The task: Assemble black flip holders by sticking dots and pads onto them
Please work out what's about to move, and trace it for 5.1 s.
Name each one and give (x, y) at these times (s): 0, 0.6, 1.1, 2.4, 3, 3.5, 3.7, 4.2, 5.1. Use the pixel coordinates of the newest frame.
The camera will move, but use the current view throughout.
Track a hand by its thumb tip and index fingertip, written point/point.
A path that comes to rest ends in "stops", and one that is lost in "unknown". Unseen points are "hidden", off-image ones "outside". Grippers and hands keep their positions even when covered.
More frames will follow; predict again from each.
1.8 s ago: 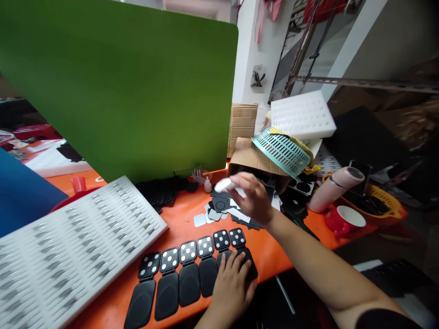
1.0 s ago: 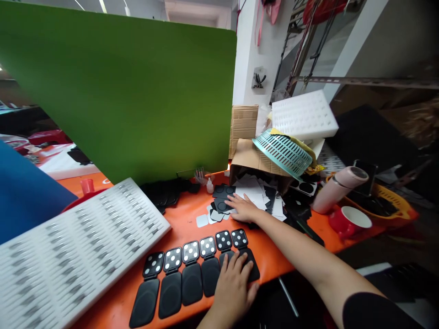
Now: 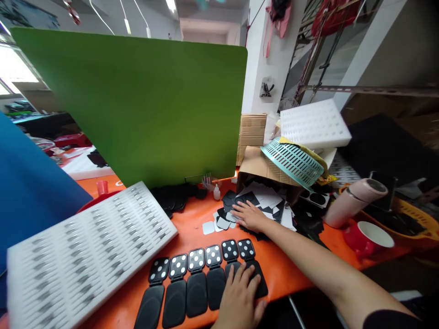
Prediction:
small white glue bottle: (217, 193) (216, 193) (265, 239) (256, 240) (253, 239) (252, 239) (252, 239) (253, 239) (256, 247)
left hand: (267, 303)/(264, 277) (257, 286)/(260, 277) (267, 306)/(263, 278) stops
right hand: (240, 219)/(234, 211) (214, 193)/(215, 191) (265, 236)/(264, 234) (255, 230)/(257, 230) (252, 228)/(255, 230) (252, 229)/(255, 231) (252, 228)/(255, 231) (251, 229)/(254, 230) (257, 235)/(259, 236)

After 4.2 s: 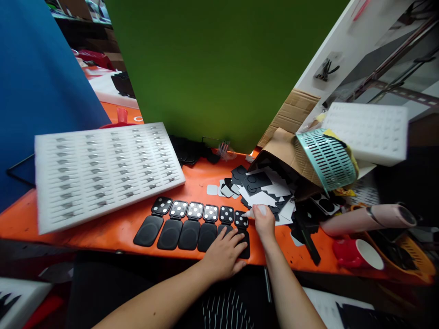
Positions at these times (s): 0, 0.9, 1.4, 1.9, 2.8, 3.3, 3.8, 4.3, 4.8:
small white glue bottle: (252, 213) (253, 220) (253, 220) (243, 213) (237, 213) (235, 207) (225, 209) (221, 206) (219, 206)
left hand: (247, 265)/(250, 245) (247, 265)/(249, 245) (247, 265)/(249, 244) (235, 258)/(240, 241) (231, 259)/(235, 240) (230, 259)/(235, 241) (231, 259)/(235, 240) (231, 259)/(235, 240) (228, 257)/(232, 238)
right hand: (254, 205)/(255, 207) (257, 211)/(257, 213) (255, 211)/(256, 213) (247, 206)/(248, 206) (240, 206)/(241, 205) (238, 201)/(239, 200) (229, 202)/(229, 201) (224, 199)/(225, 198) (222, 198)/(222, 197)

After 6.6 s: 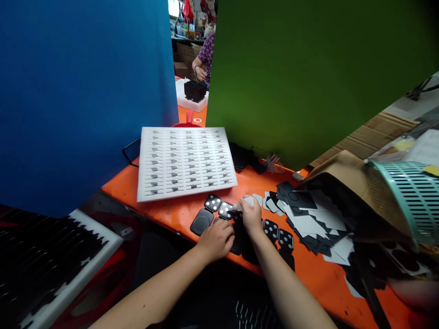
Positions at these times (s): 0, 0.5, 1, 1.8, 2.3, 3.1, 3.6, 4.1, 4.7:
small white glue bottle: (239, 207) (239, 204) (225, 199) (233, 200) (256, 193) (256, 175) stops
black square pad with white back: (258, 199) (258, 199) (258, 199) (258, 199) (258, 199) (258, 199) (255, 198) (257, 210) (279, 241)
left hand: (233, 237)/(234, 236) (231, 236)/(232, 237) (217, 224)/(217, 226) (216, 223)/(217, 225) (219, 223)/(218, 226) (219, 222)/(218, 225) (220, 223)/(219, 225) (237, 218)/(235, 206) (278, 239)/(270, 220)
right hand: (243, 198)/(243, 198) (243, 196)/(242, 196) (224, 195)/(224, 193) (240, 192)/(237, 194) (256, 199)/(253, 195) (251, 179)/(255, 175) (257, 203)/(256, 196) (266, 205)/(260, 210) (292, 242)/(287, 241)

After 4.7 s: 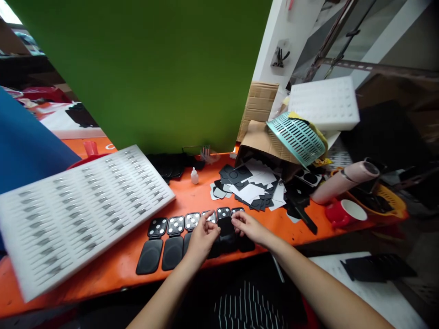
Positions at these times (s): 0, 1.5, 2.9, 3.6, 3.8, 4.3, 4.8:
black square pad with white back: (226, 226) (239, 214) hidden (237, 213) stops
black square pad with white back: hidden hidden hidden hidden hidden (217, 191) (222, 212)
left hand: (220, 227)/(213, 212) (248, 246)/(250, 237) (246, 246)/(249, 238) (247, 245)/(251, 237) (248, 246)/(251, 237) (247, 249)/(250, 238) (221, 217)/(221, 212)
right hand: (233, 221)/(232, 222) (241, 214)/(243, 218) unknown

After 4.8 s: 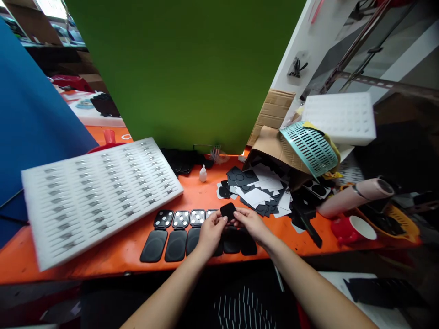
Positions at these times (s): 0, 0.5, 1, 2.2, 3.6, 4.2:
black square pad with white back: (228, 211) (227, 221) (227, 226) (228, 216) stops
left hand: (228, 216)/(227, 211) (224, 221)/(219, 219) (224, 226)/(218, 225) (235, 240)/(238, 238) (235, 240)/(237, 240) (232, 240)/(234, 242)
right hand: (235, 211)/(231, 209) (236, 221)/(237, 207) (235, 227)/(234, 225) (231, 214)/(232, 217) (234, 219)/(228, 216) (237, 216)/(231, 216)

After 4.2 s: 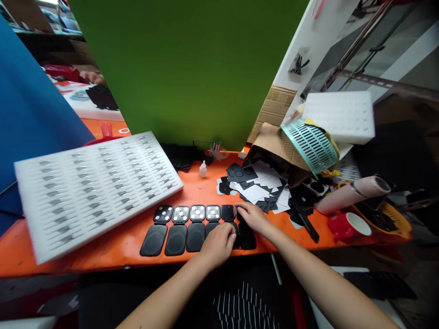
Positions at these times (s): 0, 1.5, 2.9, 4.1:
left hand: (232, 234)/(234, 236) (217, 240)/(221, 229) stops
right hand: (237, 210)/(231, 210) (216, 211)/(219, 214) (212, 221)/(207, 218) (218, 224)/(209, 217)

